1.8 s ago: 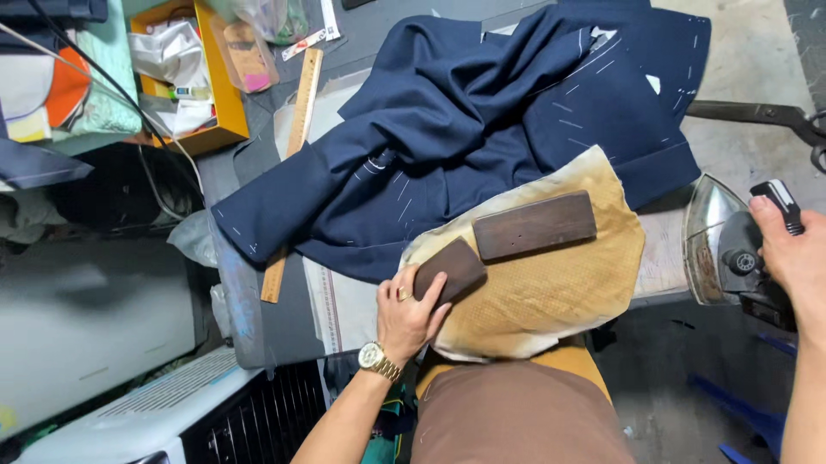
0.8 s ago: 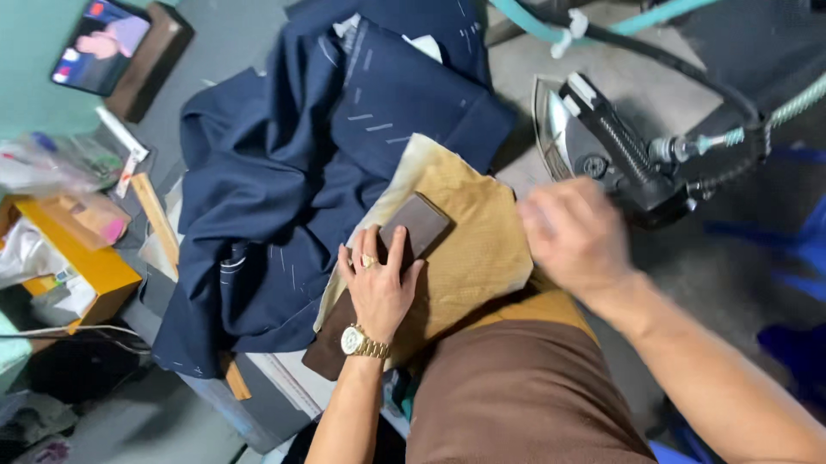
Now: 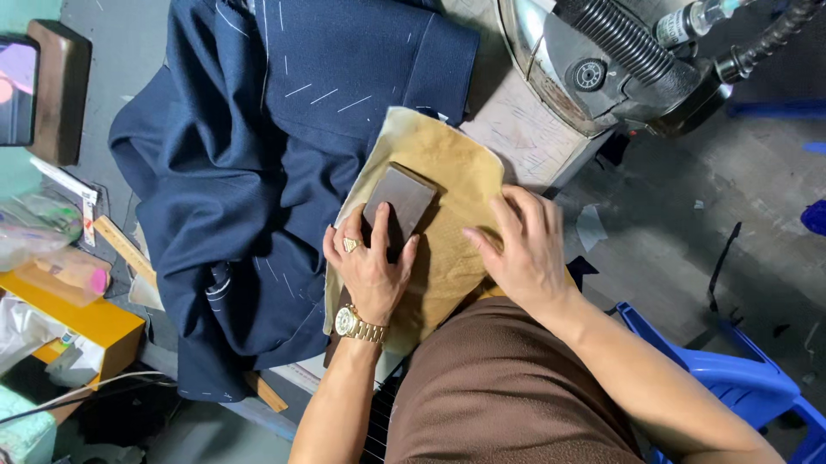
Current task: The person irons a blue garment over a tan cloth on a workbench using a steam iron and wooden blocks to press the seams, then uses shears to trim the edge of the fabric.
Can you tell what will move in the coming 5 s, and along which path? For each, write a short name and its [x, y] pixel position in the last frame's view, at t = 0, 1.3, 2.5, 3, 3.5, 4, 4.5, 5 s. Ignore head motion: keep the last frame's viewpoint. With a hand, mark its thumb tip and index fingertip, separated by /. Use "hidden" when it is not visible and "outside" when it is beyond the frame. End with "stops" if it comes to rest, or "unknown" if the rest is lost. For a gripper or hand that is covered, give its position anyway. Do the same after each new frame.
steam iron: [607, 62] [607, 62] [607, 62] [607, 62] [607, 62] [607, 62] [607, 62] [588, 66]
longer dark wooden block: [391, 219] [390, 215] [396, 191] [387, 213] [388, 217] hidden hidden hidden
tan pressing cloth: [432, 226] [433, 265] [441, 272] [448, 251] [452, 247] [453, 226] stops
left hand: [415, 235]/[385, 205] [414, 226]/[390, 195] [430, 173]/[422, 140] [432, 166]/[432, 131] [433, 167]/[434, 129] [419, 126]/[419, 126] [417, 123]/[410, 125] [421, 112]/[426, 99]
right hand: [468, 231]/[481, 206] [440, 171]/[424, 163] [440, 184]/[427, 184] [461, 150]/[453, 144] [466, 151]/[461, 144] [468, 128]/[475, 124] [485, 148]/[487, 151] [556, 36]/outside

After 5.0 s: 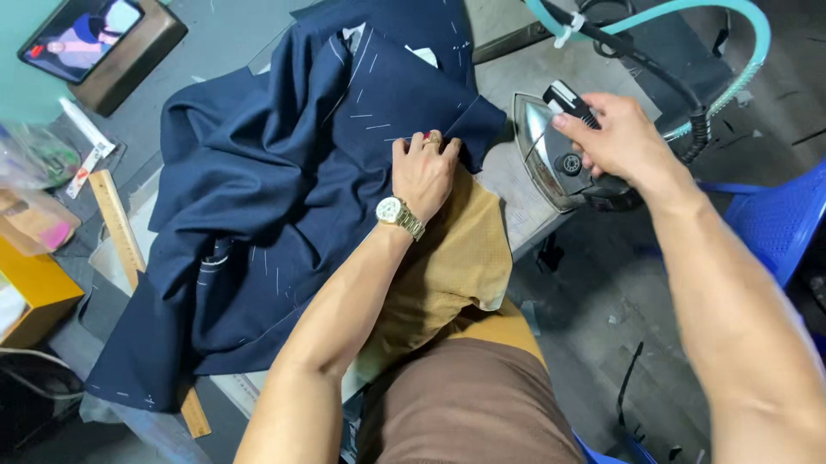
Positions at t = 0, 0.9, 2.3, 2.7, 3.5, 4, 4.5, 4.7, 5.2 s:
steam iron: [574, 152] [530, 206] [469, 205] [476, 199] [494, 191] [489, 195] [486, 194] stops
shorter dark wooden block: [302, 372] [302, 372] [302, 372] [302, 372] [320, 355] [316, 361] [312, 365] [288, 393] [288, 393]
longer dark wooden block: hidden hidden [388, 258] [377, 259] [373, 265] [373, 265] [373, 265] [373, 265] [365, 278]
tan pressing cloth: [441, 264] [421, 285] stops
left hand: [449, 156]/[454, 149] [477, 141]/[501, 135] [396, 275]/[382, 249] [387, 279]/[367, 249] [333, 342]/[315, 333] [325, 349]/[304, 339] [334, 380]/[293, 365] [356, 321]/[332, 309] [380, 290]/[347, 264]
right hand: [564, 122]/[579, 106] [511, 217]/[522, 193] [451, 222]/[464, 197] [456, 215]/[471, 190] [476, 205]/[479, 190] [473, 215]/[488, 186] [476, 215]/[486, 183] [470, 211]/[486, 184] [466, 208]/[487, 185]

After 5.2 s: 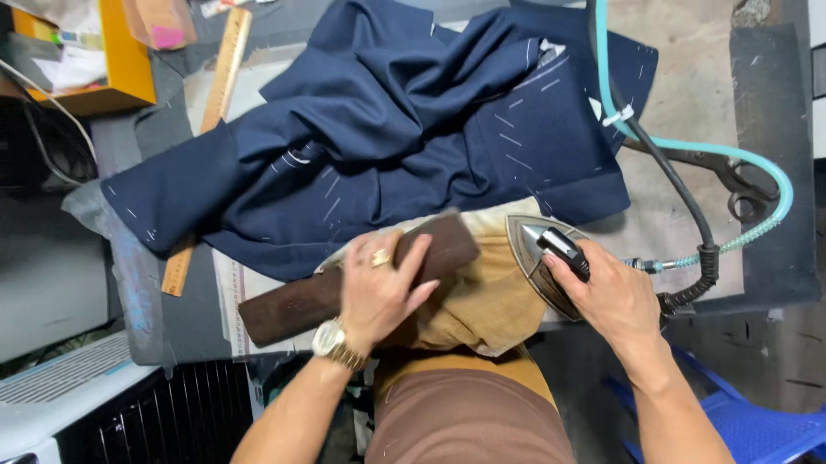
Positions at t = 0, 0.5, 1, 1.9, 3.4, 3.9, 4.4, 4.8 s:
steam iron: [563, 260] [560, 262] [563, 262] [559, 264] [571, 243] [586, 244] [564, 244] [562, 251]
shorter dark wooden block: [287, 311] [212, 309] [205, 314] stops
longer dark wooden block: [416, 258] [297, 306] [297, 306] [302, 305] [315, 295] [315, 296] [303, 303] [303, 305]
tan pressing cloth: [458, 290] [458, 290] [426, 279] [434, 282] stops
left hand: [428, 278]/[420, 238] [232, 316]/[194, 300] [497, 302]/[499, 298] [325, 276]/[324, 268] [327, 268]/[330, 257] [326, 268]/[330, 258] [319, 276]/[320, 261] [333, 305]/[309, 280]
right hand: [550, 261]/[576, 253] [550, 263]/[573, 256] [552, 259]/[570, 250] [540, 270]/[560, 264] [525, 256]/[563, 240] [540, 261]/[582, 259] [530, 260]/[568, 257] [544, 270]/[577, 263]

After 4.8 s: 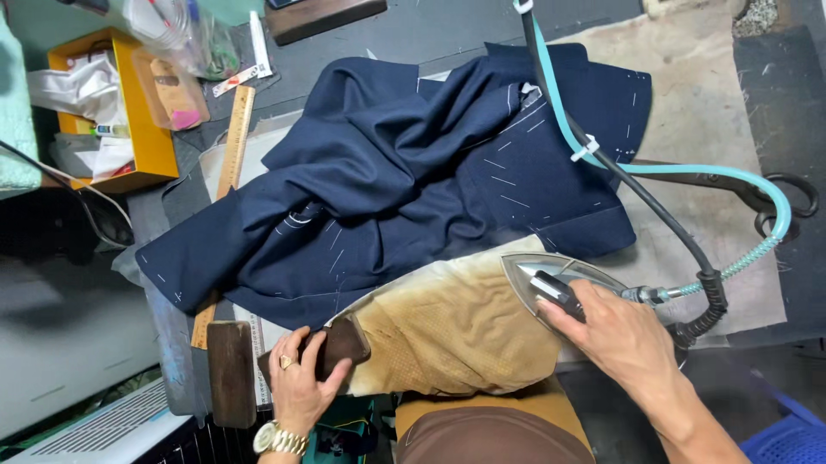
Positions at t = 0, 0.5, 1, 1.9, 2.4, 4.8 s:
steam iron: [565, 293] [590, 284] [704, 325] [737, 347] [680, 345] [577, 291]
longer dark wooden block: [316, 354] [305, 386] [521, 291] [531, 281] [510, 285] [510, 285]
tan pressing cloth: [445, 325] [445, 325] [445, 325] [445, 325] [448, 316] [477, 330]
left hand: [342, 356]/[318, 333] [341, 394]/[312, 358] [525, 316]/[551, 286] [547, 313]/[557, 279] [349, 359]/[333, 360] [102, 214]/[107, 200]
right hand: [547, 313]/[583, 304] [552, 309]/[589, 303] [638, 325]/[664, 319] [668, 279]/[688, 283] [666, 272]/[691, 268] [641, 299]/[637, 300]

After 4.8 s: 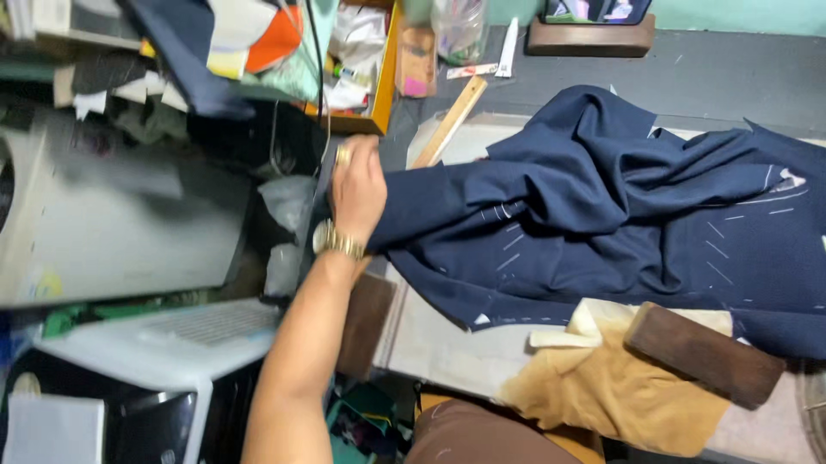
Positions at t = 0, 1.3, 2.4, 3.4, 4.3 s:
navy blue jacket: [607, 219] [607, 219] [534, 238] [531, 236] [517, 231]
white lighter with green top: hidden [391, 69] [469, 292] [509, 251] [511, 271]
left hand: [369, 148]/[374, 138] [390, 93]/[385, 71] [487, 296]/[486, 298] [520, 262]/[524, 259] [526, 257]/[504, 282]
right hand: [807, 428]/[798, 427] [517, 379]/[500, 397] [493, 312]/[488, 314] [533, 296]/[532, 292] [534, 299]/[533, 295]

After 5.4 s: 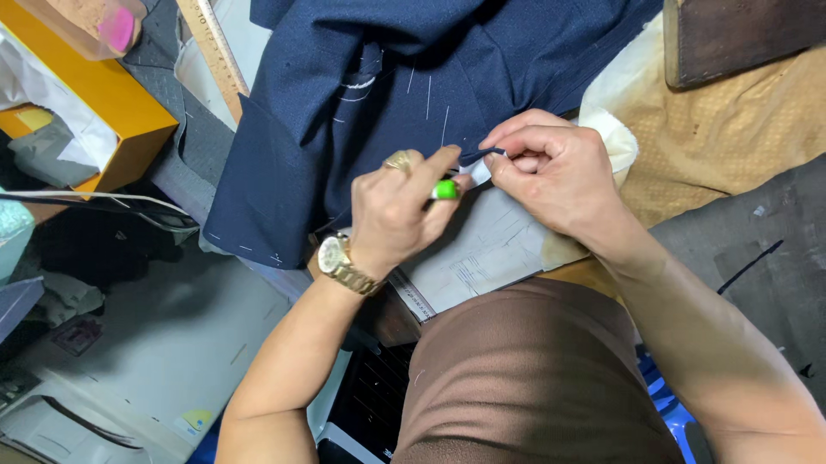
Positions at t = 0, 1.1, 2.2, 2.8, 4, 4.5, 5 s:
navy blue jacket: [407, 84] [410, 88] [397, 114] [392, 127] [406, 122] [402, 137] [401, 142]
white lighter with green top: [447, 189] [402, 189] [449, 258] [436, 277] [420, 268] [422, 268] [417, 255]
left hand: [463, 176]/[460, 154] [437, 172]/[437, 173] [452, 242]/[460, 219] [450, 256]/[449, 234] [429, 256]/[432, 250] [442, 255]/[448, 253] [450, 242]/[451, 249]
right hand: [493, 159]/[489, 157] [484, 166]/[473, 142] [509, 192]/[506, 191] [500, 197]/[497, 210] [477, 204]/[487, 193] [468, 205]/[478, 197] [461, 227]/[466, 218]

